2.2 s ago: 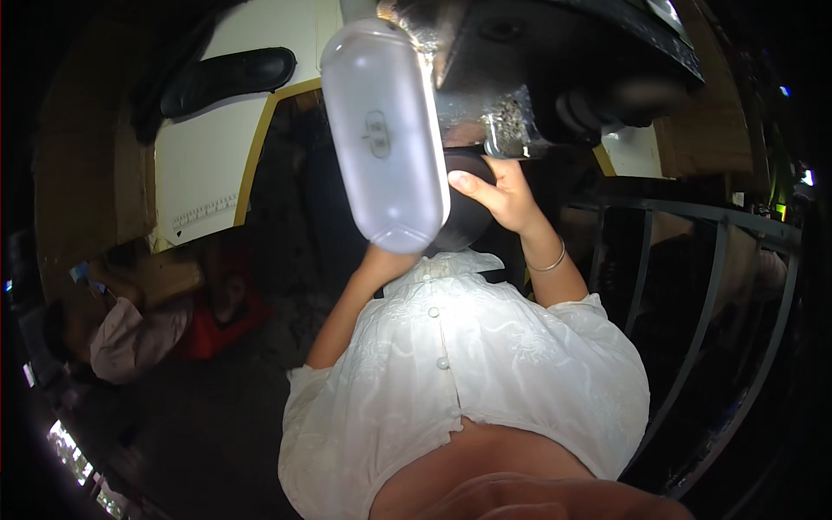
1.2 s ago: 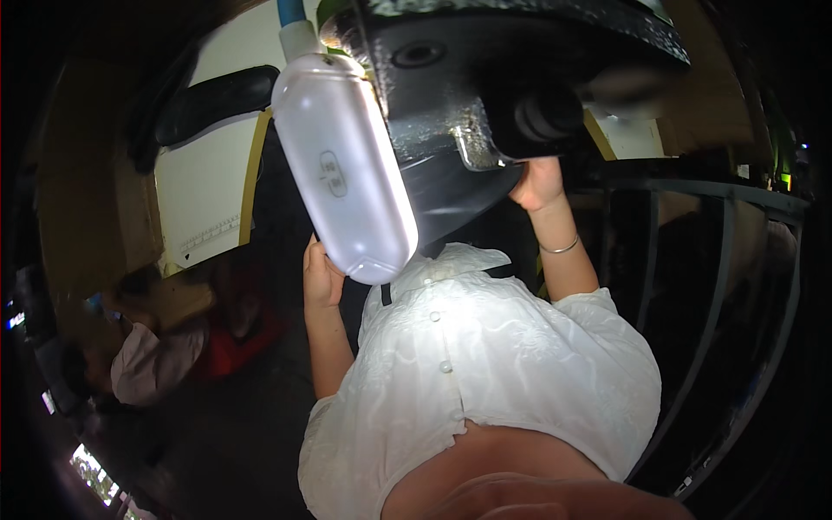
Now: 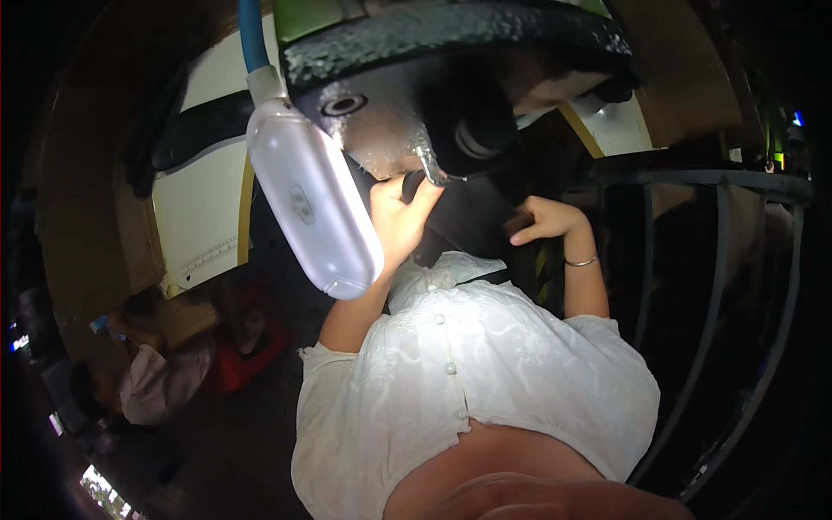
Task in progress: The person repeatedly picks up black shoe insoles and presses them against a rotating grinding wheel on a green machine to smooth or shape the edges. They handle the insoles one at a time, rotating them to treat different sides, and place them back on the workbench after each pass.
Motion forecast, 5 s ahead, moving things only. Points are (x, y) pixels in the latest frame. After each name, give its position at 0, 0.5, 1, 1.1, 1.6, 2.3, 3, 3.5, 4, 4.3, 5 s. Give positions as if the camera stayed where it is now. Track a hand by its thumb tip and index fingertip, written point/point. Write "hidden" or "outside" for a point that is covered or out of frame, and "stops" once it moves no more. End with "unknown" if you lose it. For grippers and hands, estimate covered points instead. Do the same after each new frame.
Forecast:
black shoe insole: (468, 218) (447, 195) (502, 143) (567, 98) (602, 38) (623, 57) hidden hidden hidden hidden hidden
black shoe insole: (208, 126) (208, 126) (208, 126) (208, 126) (208, 126) (501, 226) (439, 219) (452, 199) (435, 226) (436, 237) (432, 215)
left hand: (439, 180)/(442, 192) (353, 215)/(368, 202) (432, 213)/(438, 190) (415, 202)/(425, 187) (300, 140)/(270, 119) (408, 270)/(406, 223) (450, 210)/(449, 214) (374, 193)/(371, 187) (379, 257)/(376, 248) (445, 183)/(440, 177) (355, 236)/(360, 222)
right hand: (520, 239)/(513, 227) (523, 103)/(518, 87) (493, 162)/(519, 118) (553, 117)/(582, 90) (606, 77)/(610, 70) (449, 172)/(420, 177) (464, 220)/(457, 195) (584, 136)/(568, 116) (445, 179)/(433, 184) (452, 176)/(441, 149) (543, 122)/(527, 109)

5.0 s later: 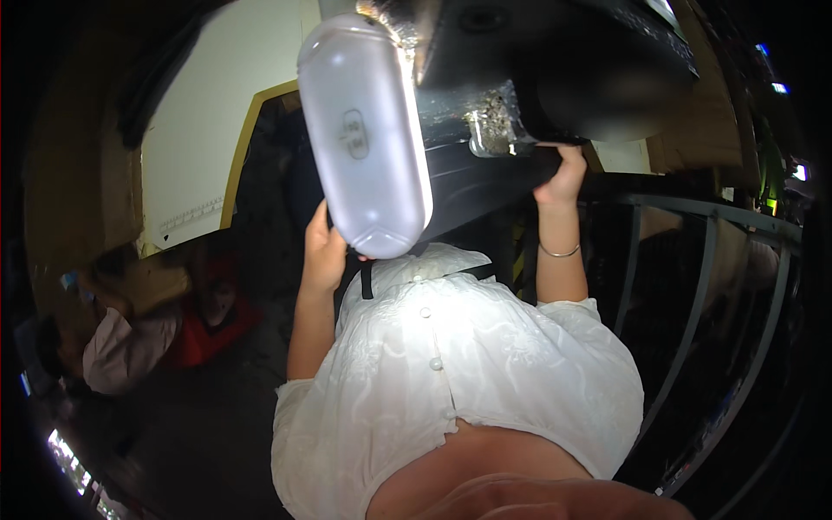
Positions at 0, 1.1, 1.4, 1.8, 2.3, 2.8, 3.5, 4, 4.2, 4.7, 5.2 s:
black shoe insole: (455, 195) (455, 188) (461, 183) (479, 197) (530, 213) (677, 46) hidden hidden hidden hidden hidden
black shoe insole: hidden hidden hidden hidden hidden hidden (157, 68) (177, 155) (171, 184) (315, 252) (449, 215)
black shoe insole: hidden hidden hidden hidden hidden hidden hidden (209, 157) (200, 182) stops
left hand: (347, 214)/(353, 199) (397, 197)/(399, 177) (402, 207)/(402, 189) (410, 218)/(406, 197) (438, 221)/(436, 201) (371, 167)/(368, 156) (158, 96)/(150, 71) (215, 193)/(176, 191) (187, 216)/(169, 211) (304, 215)/(296, 211) (451, 227)/(441, 206)
right hand: (556, 127)/(541, 112) (487, 174)/(485, 161) (521, 138)/(507, 143) (512, 165)/(497, 159) (524, 172)/(512, 162) (680, 122)/(677, 120) (638, 141)/(635, 128) (571, 119)/(569, 116) (554, 107)/(551, 107) (458, 174)/(466, 125) (459, 217)/(453, 200)

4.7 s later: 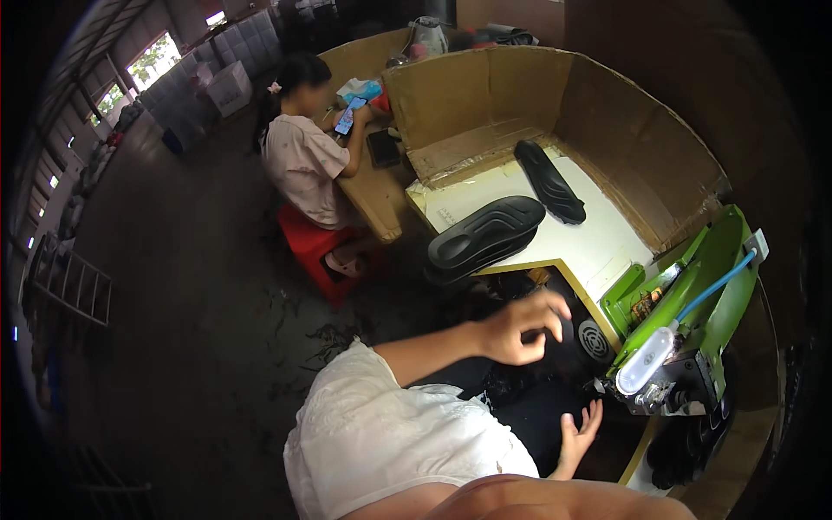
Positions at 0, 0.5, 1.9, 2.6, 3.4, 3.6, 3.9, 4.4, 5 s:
black shoe insole: (526, 357) (559, 425) (584, 427) (557, 421) (572, 428) (574, 422) (535, 390) (586, 422) (532, 379)
left hand: (544, 341)/(555, 337) (547, 432)/(556, 419) (561, 372)/(564, 375) (520, 413)/(529, 408) (538, 376)/(546, 377) (511, 352)/(518, 360) (489, 341)/(495, 344) (546, 399)/(548, 387) (542, 358)/(520, 348)
right hand: (568, 418)/(599, 404) (565, 429)/(568, 421) (655, 459)/(658, 440) (593, 401)/(587, 393) (629, 462)/(631, 448) (630, 432)/(628, 420) (596, 409)/(598, 387) (639, 440)/(648, 413) (609, 421)/(609, 399)

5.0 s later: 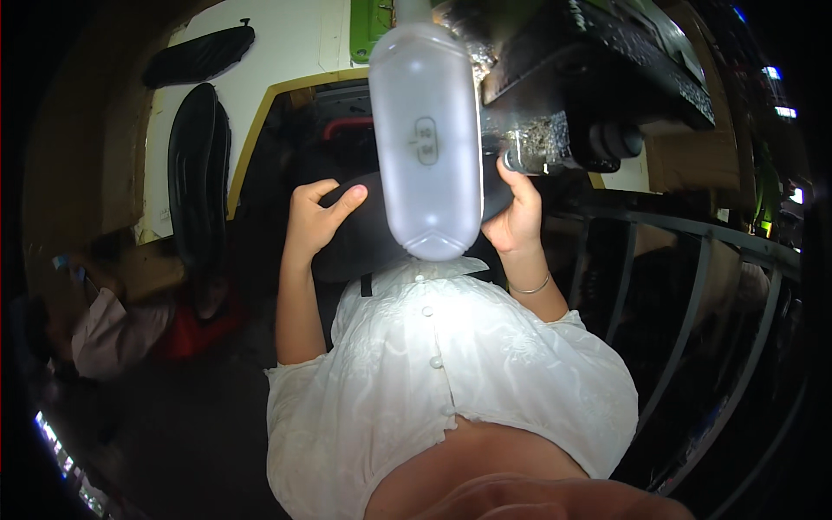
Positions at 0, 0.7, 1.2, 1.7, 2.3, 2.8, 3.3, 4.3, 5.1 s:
black shoe insole: (377, 221) (676, 129) (643, 83) hidden hidden hidden hidden hidden hidden
black shoe insole: (199, 175) (199, 175) (202, 160) (299, 177) (508, 173) (528, 186) (419, 209) (493, 210) (456, 207)
black shoe insole: hidden hidden hidden (228, 170) (205, 150) (197, 152) stops
left hand: (362, 187)/(335, 205) (387, 197)/(384, 191) (211, 207)/(176, 207) (322, 222)/(299, 195) (237, 151)/(188, 138) (453, 180)/(450, 174) (335, 213)/(333, 212) (416, 183)/(425, 182) (340, 211)/(339, 195)
right hand: (506, 161)/(477, 139) (696, 186)/(704, 167) (609, 127)/(608, 112) (490, 148)/(477, 140) (585, 172)/(574, 149) (632, 172)/(615, 143) (519, 179)/(488, 154) (568, 205)/(558, 187) (475, 171)/(454, 147)

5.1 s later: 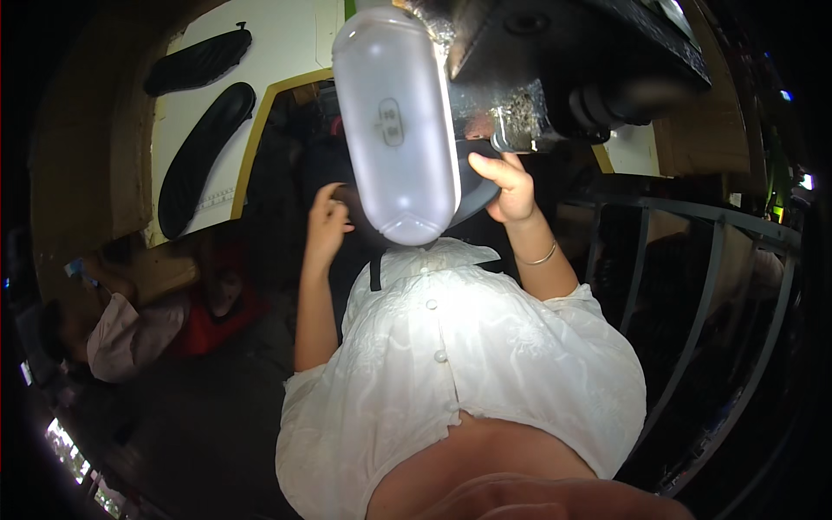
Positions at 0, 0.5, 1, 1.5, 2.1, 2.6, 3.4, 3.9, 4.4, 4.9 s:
black shoe insole: (458, 195) (449, 196) (458, 197) (470, 203) (530, 134) (651, 18) hidden hidden hidden hidden
black shoe insole: (202, 156) (202, 156) (202, 156) (202, 156) (202, 156) (202, 156) (421, 183) (469, 196) (497, 175) (435, 193)
left hand: (345, 205)/(344, 190) (453, 187)/(444, 165) (468, 203)/(464, 181) (436, 161)/(441, 174) (434, 205)/(438, 172) (346, 166)/(335, 139) (406, 208)/(369, 159) (474, 159)/(471, 158) (393, 178)/(402, 170) (323, 210)/(326, 200)
right hand: (474, 157)/(452, 134) (430, 171)/(428, 145) (495, 149)/(498, 154) (507, 248)/(497, 233) (449, 186)/(461, 144) (573, 28)/(610, 12) (448, 160)/(443, 143) (469, 236)/(460, 212) (611, 121)/(595, 105) (491, 160)/(456, 149)

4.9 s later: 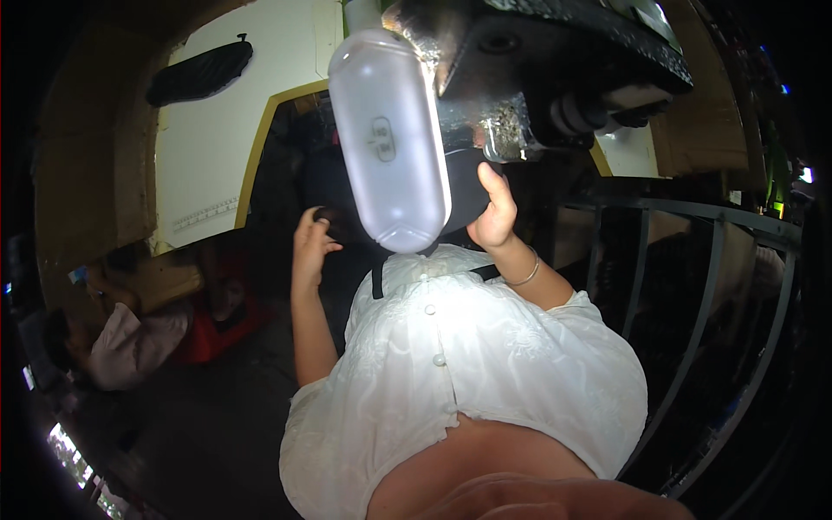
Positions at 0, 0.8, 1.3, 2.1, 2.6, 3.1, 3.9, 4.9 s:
black shoe insole: (435, 201) (496, 202) (466, 192) (453, 197) (458, 197) (409, 207) (649, 34) hidden
black shoe insole with tab: (200, 73) (200, 73) (200, 73) (200, 73) (200, 73) (200, 73) (200, 73) (369, 197)
left hand: (326, 219)/(328, 209) (420, 182)/(431, 182) (348, 219)/(361, 205) (438, 219)/(431, 205) (410, 176)/(393, 186) (363, 195)/(355, 203) (303, 85)/(289, 72) (381, 196)/(342, 173)
right hand: (489, 168)/(454, 158) (555, 231)/(541, 206) (547, 135)/(526, 124) (449, 174)/(443, 148) (508, 169)/(490, 127) (426, 176)/(423, 124) (631, 70)/(641, 62) (448, 227)/(434, 202)

